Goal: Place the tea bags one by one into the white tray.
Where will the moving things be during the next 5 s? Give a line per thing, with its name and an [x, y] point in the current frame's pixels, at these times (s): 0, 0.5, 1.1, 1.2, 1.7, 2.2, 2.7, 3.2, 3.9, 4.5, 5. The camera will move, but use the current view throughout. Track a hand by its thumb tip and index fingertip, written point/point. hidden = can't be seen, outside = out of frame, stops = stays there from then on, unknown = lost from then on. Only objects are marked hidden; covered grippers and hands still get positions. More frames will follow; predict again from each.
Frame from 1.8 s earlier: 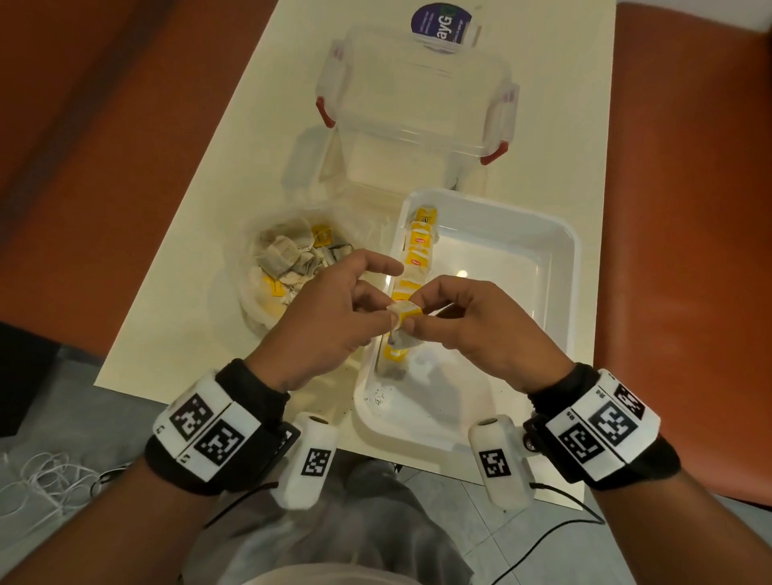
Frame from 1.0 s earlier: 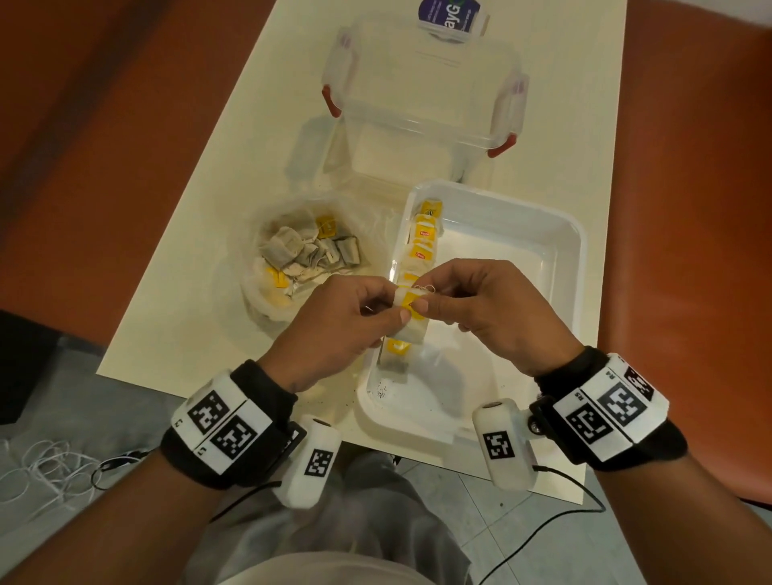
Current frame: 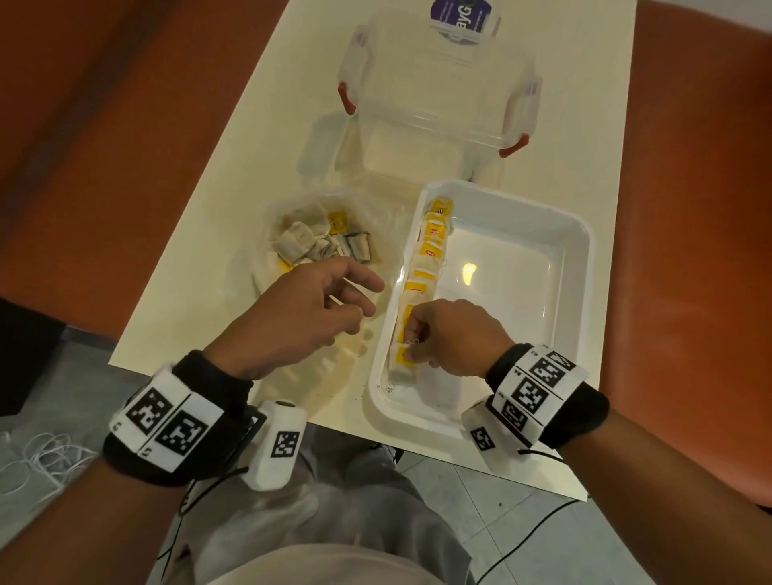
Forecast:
tea bag with yellow tag: hidden hidden hidden hidden hidden hidden [342, 238] [331, 211] [363, 200] [387, 234] [417, 245]
left hand: [360, 313]/[386, 288] [358, 306]/[384, 285] [304, 249]/[318, 237] [320, 253]/[332, 236] [367, 255]/[359, 239] [316, 229]/[334, 214] [348, 251]/[335, 226] [329, 218]/[330, 223] [355, 215]/[348, 209] [375, 239]/[366, 215] [342, 251]/[363, 221]
right hand: [403, 353]/[412, 345] [405, 353]/[416, 345] [402, 285]/[420, 275] [391, 268]/[396, 240] [393, 239]/[379, 230] [396, 233]/[382, 222] [397, 247]/[385, 232] [397, 247]/[387, 233] [377, 209]/[369, 203] [401, 244]/[400, 200] [422, 239]/[417, 220]

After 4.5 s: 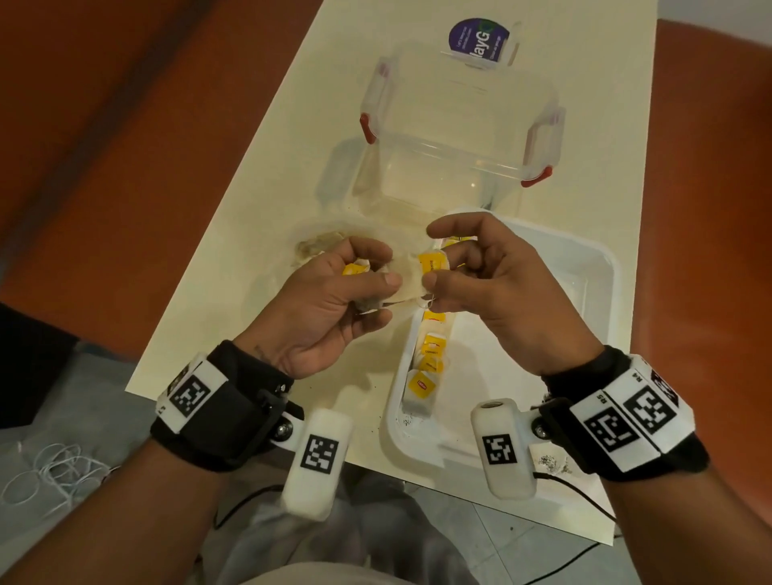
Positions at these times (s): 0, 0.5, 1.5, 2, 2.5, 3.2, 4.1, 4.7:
tea bag with yellow tag: [413, 275] [443, 285] [419, 418] [415, 406] stops
tea bag with yellow tag: hidden [368, 285] [348, 298] [349, 294] [364, 291] [435, 206] [470, 282] [487, 284]
tea bag with yellow tag: hidden [348, 306] [318, 319] [322, 315] [333, 312] [340, 279] [418, 271] [440, 265]
left hand: [399, 277]/[390, 252] [363, 285]/[386, 256] [337, 300]/[354, 273] [338, 295]/[357, 268] [348, 292]/[367, 265] [364, 258]/[388, 244] [453, 270]/[448, 251] [482, 275]/[471, 270]
right hand: [425, 283]/[425, 237] [447, 278]/[442, 259] [424, 406]/[410, 402] [434, 391]/[431, 388] [422, 387]/[438, 380] [458, 215]/[467, 212] [490, 276]/[483, 279] [496, 279]/[485, 277]

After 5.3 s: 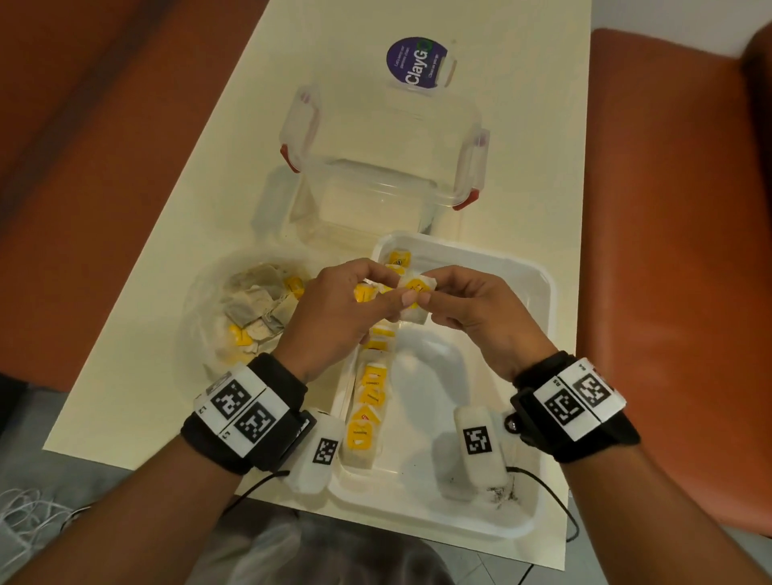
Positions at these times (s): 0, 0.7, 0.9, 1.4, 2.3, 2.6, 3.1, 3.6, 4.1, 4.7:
tea bag with yellow tag: [416, 297] [427, 270] [425, 269] [423, 269] stops
tea bag with yellow tag: [365, 292] [341, 308] [338, 311] [333, 320] [359, 307] [389, 294] [427, 295] [422, 280] [421, 277] [413, 275]
left hand: [412, 285]/[400, 285] [385, 301]/[375, 302] [382, 305]/[372, 306] [357, 285]/[373, 281] [340, 251]/[393, 273] [384, 305]/[381, 304] [360, 322]/[359, 323] [339, 331]/[338, 335] [281, 331]/[288, 331] [277, 349]/[278, 336]
right hand: [420, 295]/[415, 289] [436, 262]/[442, 266] [435, 261]/[440, 268] [435, 259]/[437, 271] [363, 310]/[356, 305] [401, 301]/[397, 297] [435, 291]/[435, 301] [424, 273]/[430, 280] [434, 268]/[441, 275] [329, 319]/[328, 288]

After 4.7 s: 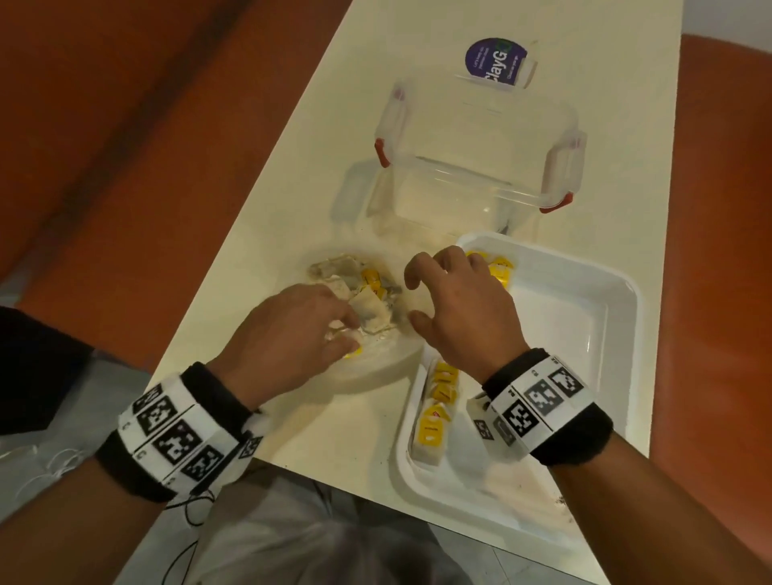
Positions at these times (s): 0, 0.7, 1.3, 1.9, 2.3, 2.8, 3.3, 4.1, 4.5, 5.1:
tea bag with yellow tag: hidden [349, 293] [332, 298] [396, 285] [405, 293] [456, 286] [483, 307] [496, 296] [497, 292] [502, 283]
tea bag with yellow tag: hidden hidden [316, 259] [359, 292] [345, 307] [387, 294] [436, 320] [433, 324] [428, 315] [494, 310]
left hand: [361, 338]/[360, 326] [358, 305]/[361, 282] [329, 267]/[331, 261] [366, 287]/[377, 259] [375, 257]/[387, 273] [444, 284]/[429, 291] [486, 312]/[478, 325] [456, 319]/[482, 317] [456, 310]/[448, 312] [501, 328]/[493, 321]
right hand: [410, 313]/[412, 282] [433, 298]/[411, 284] [402, 294]/[401, 281] [383, 300]/[395, 272] [412, 309]/[426, 271] [464, 292]/[462, 277] [499, 296]/[499, 293] [505, 293]/[508, 287] [512, 286]/[521, 280] [508, 301]/[509, 303]

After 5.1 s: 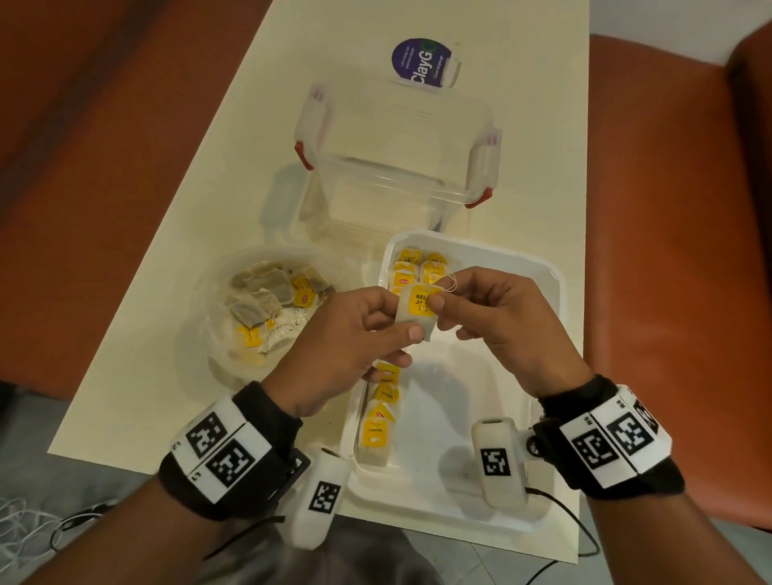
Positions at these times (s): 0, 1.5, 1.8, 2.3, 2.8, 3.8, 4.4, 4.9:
tea bag with yellow tag: hidden hidden hidden hidden [275, 295] [283, 293] [424, 330] [454, 328]
left hand: [426, 325]/[419, 318] [326, 317]/[325, 312] [240, 289]/[254, 275] [283, 299]/[279, 273] [281, 313]/[287, 276] [288, 244]/[293, 239] [374, 329]/[400, 283] [443, 324]/[430, 323]
right hand: [432, 298]/[433, 300] [434, 294]/[451, 290] [399, 284]/[413, 280] [364, 303]/[364, 283] [366, 306]/[366, 285] [304, 289]/[331, 279] [443, 321]/[422, 315] [486, 312]/[433, 321]

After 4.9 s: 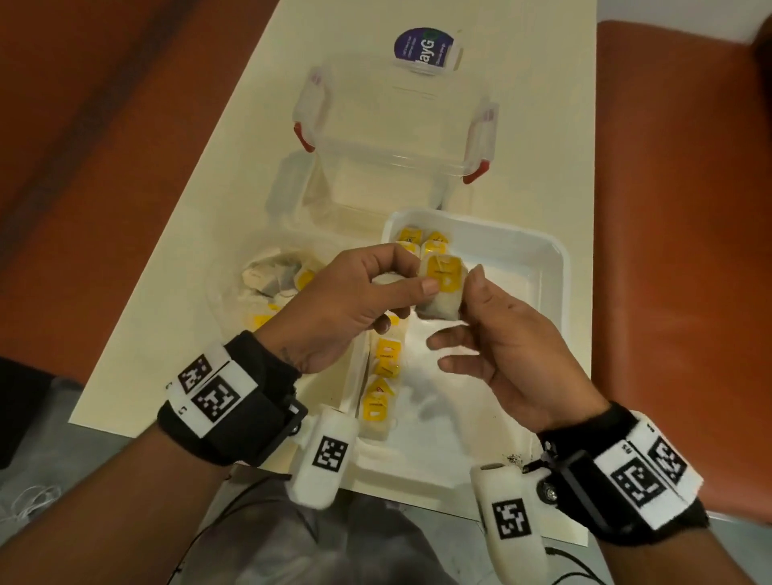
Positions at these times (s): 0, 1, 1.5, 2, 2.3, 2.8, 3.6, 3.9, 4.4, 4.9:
tea bag with yellow tag: [442, 286] [430, 341] [425, 304] [426, 300] [421, 292] [421, 292] [421, 292] [421, 292] hidden hidden
plain pale tea bag: hidden hidden hidden [352, 340] [372, 322] [405, 330] [423, 334] [425, 316] [419, 311] hidden
plain pale tea bag: hidden hidden hidden [334, 380] [354, 367] [377, 356] [316, 331] [329, 350] [358, 332] [393, 325]
left hand: [434, 287]/[420, 285] [388, 318]/[401, 321] [355, 350]/[368, 338] [366, 346]/[377, 310] [383, 320]/[400, 302] [405, 287]/[428, 321] [362, 322]/[364, 303] [356, 360]/[361, 311] [355, 339]/[376, 282] [382, 341]/[406, 258]
right hand: [475, 271]/[426, 286] [435, 327]/[438, 327] [428, 293]/[435, 294] [436, 281]/[445, 279] [417, 320]/[420, 301] [416, 323]/[416, 318] [428, 318]/[433, 321] [433, 297]/[436, 301] [417, 313]/[419, 295] [410, 338]/[412, 295]

